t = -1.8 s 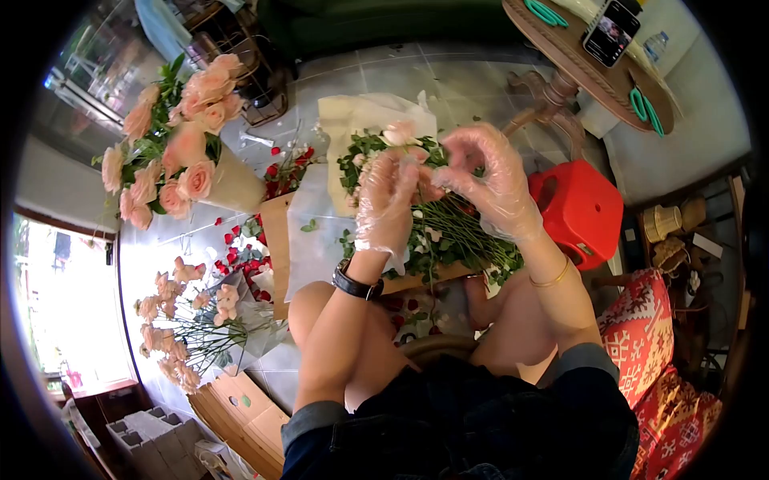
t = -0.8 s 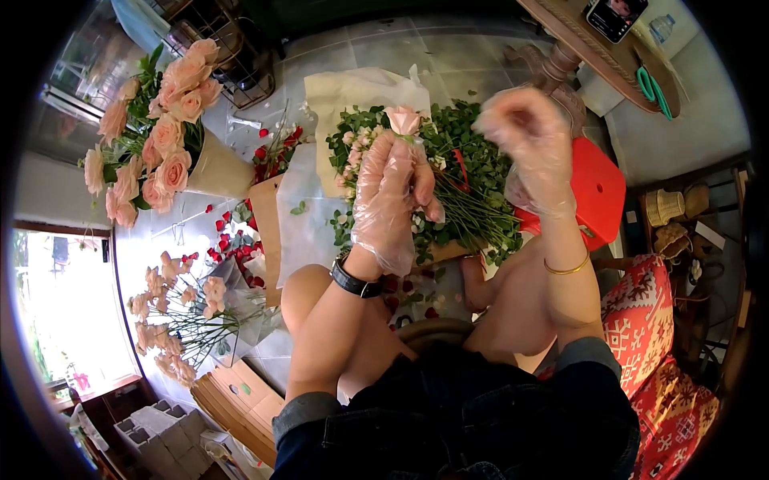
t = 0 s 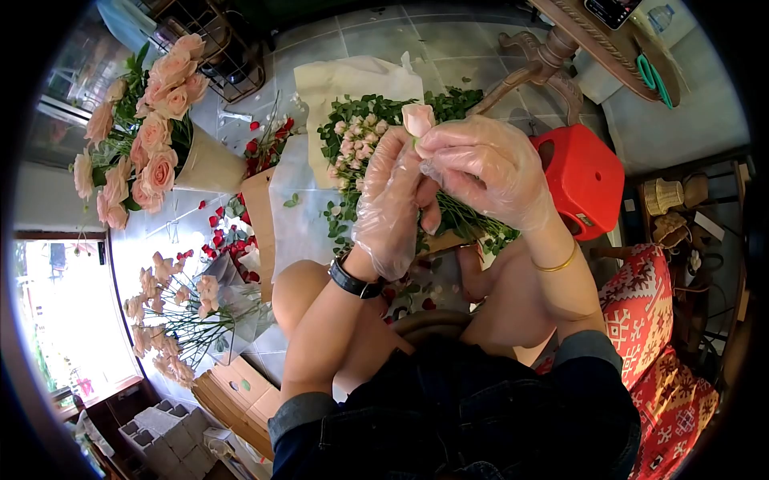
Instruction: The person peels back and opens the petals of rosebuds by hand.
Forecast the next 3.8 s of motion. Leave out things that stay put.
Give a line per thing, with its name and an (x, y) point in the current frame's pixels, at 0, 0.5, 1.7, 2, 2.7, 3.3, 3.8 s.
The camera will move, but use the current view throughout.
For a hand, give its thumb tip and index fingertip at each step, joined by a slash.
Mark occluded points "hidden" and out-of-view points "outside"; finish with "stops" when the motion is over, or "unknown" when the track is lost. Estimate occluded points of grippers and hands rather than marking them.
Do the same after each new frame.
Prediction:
pale pink rose: (418, 121) (405, 141) (439, 175) (407, 161) (435, 161) (446, 169) (447, 194)
left hand: (417, 141)/(431, 144) (403, 161)/(414, 137) (422, 191)/(422, 173) (401, 168)/(404, 158) (417, 180)/(428, 152) (429, 180)/(444, 177) (432, 199)/(451, 199)
right hand: (438, 167)/(446, 156) (496, 130)/(496, 110) (467, 173)/(474, 173) (493, 127)/(502, 128) (461, 153)/(454, 136) (460, 162)/(459, 165) (478, 135)/(470, 125)

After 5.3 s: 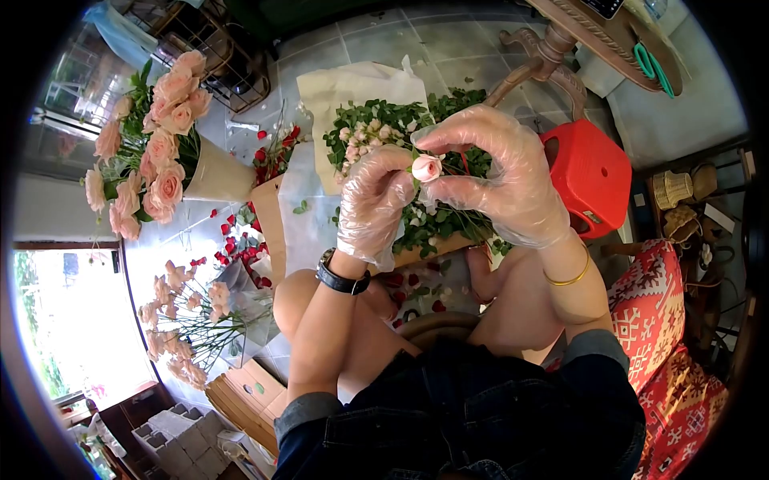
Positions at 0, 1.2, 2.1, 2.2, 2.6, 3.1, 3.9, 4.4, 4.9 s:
pale pink rose: (425, 168) (437, 183) (417, 172) (422, 171) (423, 168) (428, 168) (439, 178) (438, 192) (423, 194)
left hand: (413, 180)/(413, 165) (423, 186)/(421, 177) (410, 184)/(412, 165) (414, 186)/(416, 165) (413, 189)/(415, 165) (418, 179)/(413, 165) (423, 181)/(425, 176) (423, 189)/(423, 181) (421, 204)/(412, 186)
right hand: (433, 188)/(428, 142) (449, 157)/(448, 148) (466, 147)/(454, 120) (467, 147)/(444, 117) (457, 157)/(439, 134) (442, 177)/(433, 150) (462, 160)/(455, 138) (450, 177)/(443, 177) (448, 181)/(434, 185)

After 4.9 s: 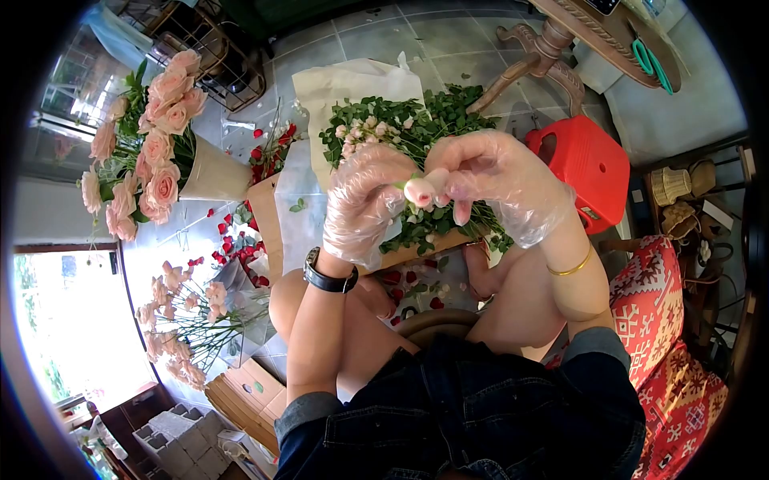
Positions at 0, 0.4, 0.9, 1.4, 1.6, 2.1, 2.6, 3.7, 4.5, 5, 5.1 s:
pale pink rose: (419, 192) (405, 171) (424, 174) (429, 178) (431, 183) (425, 189) (405, 183) (420, 188) (408, 176) (415, 178) (416, 177)
left hand: (418, 202)/(408, 183) (392, 187)/(399, 168) (407, 184)/(412, 171) (415, 183)/(415, 174) (414, 182)/(414, 175) (412, 185)/(410, 176) (403, 185)/(400, 172) (404, 191)/(409, 174) (394, 190)/(398, 155) (401, 185)/(410, 166) (401, 183)/(411, 162)
right hand: (445, 179)/(431, 183) (458, 146)/(437, 136) (431, 190)/(431, 149) (447, 162)/(446, 144) (443, 171)/(435, 173) (442, 160)/(422, 174) (441, 185)/(434, 153) (439, 181)/(431, 169) (456, 124)/(432, 152) (440, 193)/(436, 154) (435, 193)/(433, 159)

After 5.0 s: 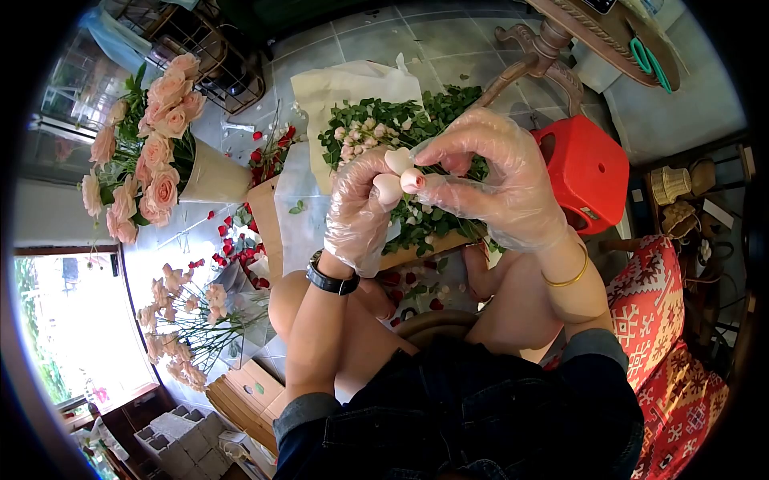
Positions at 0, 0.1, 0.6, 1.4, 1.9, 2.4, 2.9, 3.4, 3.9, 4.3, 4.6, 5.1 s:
pale pink rose: (408, 181) (410, 181) (415, 185) (424, 193) (421, 199) (421, 198) (421, 197) (406, 176) (415, 187) (420, 192) (429, 199) (417, 198)
left hand: (395, 188)/(405, 169) (395, 187)/(406, 166) (399, 196)/(409, 174) (415, 199)/(411, 183) (414, 196)/(406, 183) (408, 187)/(405, 182) (409, 198)/(413, 182) (401, 182)/(395, 162) (409, 191)/(404, 173) (410, 199)/(406, 179) (416, 197)/(415, 185) (412, 194)/(404, 177)
right hand: (433, 196)/(428, 158) (428, 196)/(426, 162) (436, 189)/(435, 164) (445, 171)/(447, 153) (437, 186)/(430, 180) (434, 177)/(435, 182) (442, 138)/(427, 168) (450, 162)/(452, 143) (432, 192)/(439, 172) (445, 174)/(447, 166) (441, 179)/(440, 172) (435, 178)/(434, 189)

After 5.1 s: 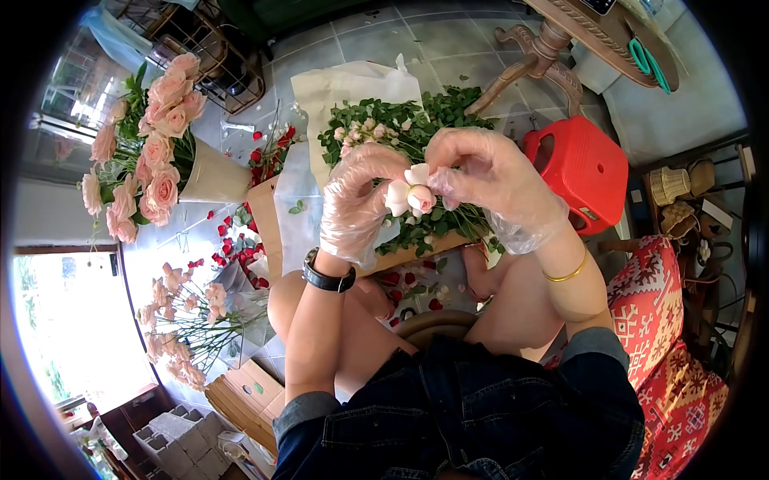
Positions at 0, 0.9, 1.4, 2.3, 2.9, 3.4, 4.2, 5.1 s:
pale pink rose: (417, 197) (417, 192) (413, 198) (423, 203) (371, 181) (332, 95) (178, 305) hidden
left hand: (412, 193)/(404, 176) (414, 201)/(405, 175) (414, 196)/(405, 183) (417, 206)/(415, 187) (365, 182)/(364, 169) (207, 317)/(197, 284) (276, 367)/(279, 360) (233, 151)/(236, 137)
right hand: (435, 177)/(434, 188) (431, 166)/(429, 170) (451, 168)/(446, 157) (437, 187)/(435, 184) (420, 185)/(407, 165) (260, 207)/(250, 200) (207, 337)/(200, 322) (429, 193)/(425, 189)

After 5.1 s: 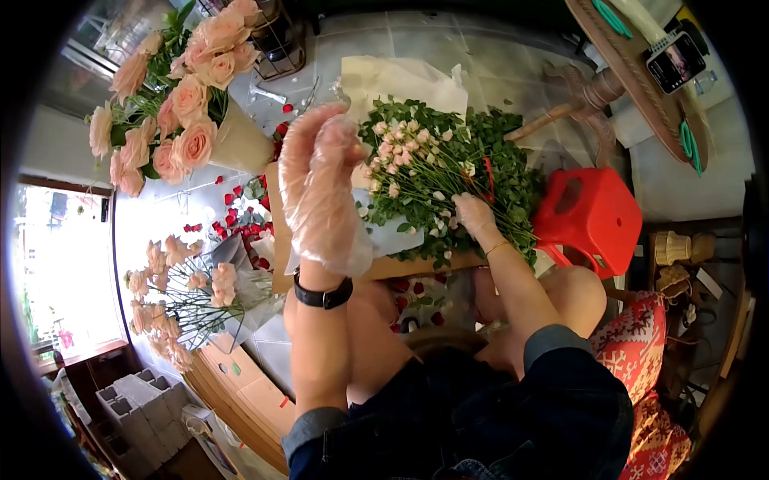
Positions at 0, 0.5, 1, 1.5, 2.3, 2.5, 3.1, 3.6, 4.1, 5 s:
pink rosebud: hidden hidden (316, 31) (274, 75) (512, 166) (518, 169) (527, 177) (502, 160) (524, 173) (526, 177)
left hand: (335, 128)/(334, 110) (338, 111)/(337, 97) (363, 120)/(384, 132) (313, 107)/(323, 70) (506, 193)/(507, 163) (515, 197)/(511, 167) (517, 198)/(519, 207) (502, 191)/(512, 206) (518, 198)/(516, 204) (510, 198)/(512, 205)
right hand: (463, 211)/(459, 206) (457, 212)/(462, 209) (466, 160)/(472, 168) (450, 240)/(454, 247) (528, 202)/(547, 181) (527, 209)/(545, 191) (545, 216)/(560, 210) (550, 201)/(557, 166) (539, 206)/(548, 200) (547, 218)/(570, 187)

